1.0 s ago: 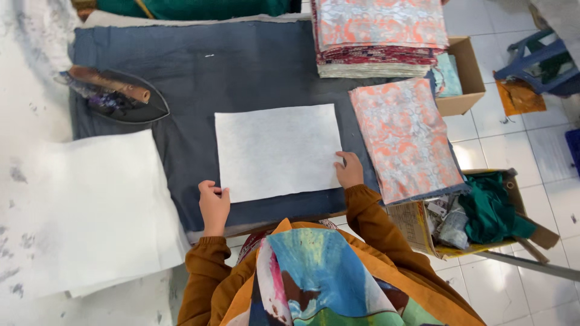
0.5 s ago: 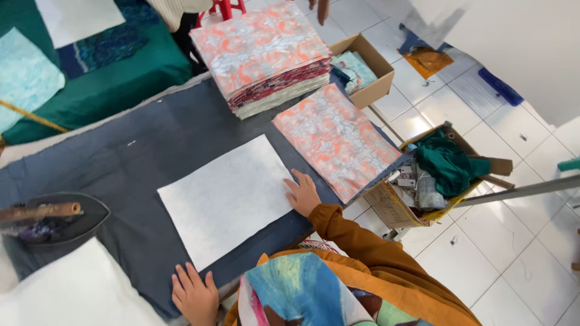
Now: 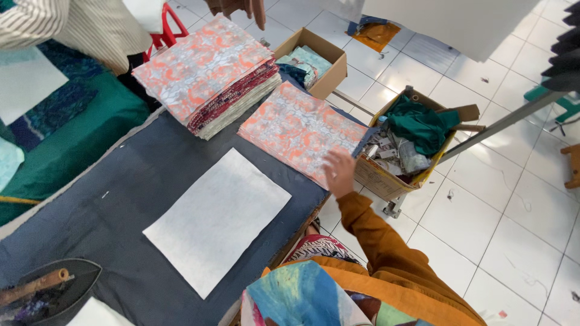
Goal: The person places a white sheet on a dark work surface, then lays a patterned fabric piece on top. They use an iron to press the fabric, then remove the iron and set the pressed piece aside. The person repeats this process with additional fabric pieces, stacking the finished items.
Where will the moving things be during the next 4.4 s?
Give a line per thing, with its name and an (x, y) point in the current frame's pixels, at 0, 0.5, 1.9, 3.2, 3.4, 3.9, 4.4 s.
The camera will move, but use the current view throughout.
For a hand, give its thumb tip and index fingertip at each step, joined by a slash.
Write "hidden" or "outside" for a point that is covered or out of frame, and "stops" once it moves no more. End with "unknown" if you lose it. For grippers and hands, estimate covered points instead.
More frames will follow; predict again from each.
thin translucent interfacing sheet: hidden (443, 8) outside outside outside (276, 131) (237, 237)
left hand: (205, 300)/(189, 296) (240, 244)/(239, 242) (483, 4)/(466, 8) outside (333, 2)/outside (263, 188)/(263, 185) (203, 293)/(201, 288)
right hand: (325, 166)/(327, 158) (474, 60)/(491, 52) (470, 60)/(475, 63) outside outside (300, 164)/(296, 144) (298, 218)/(290, 202)

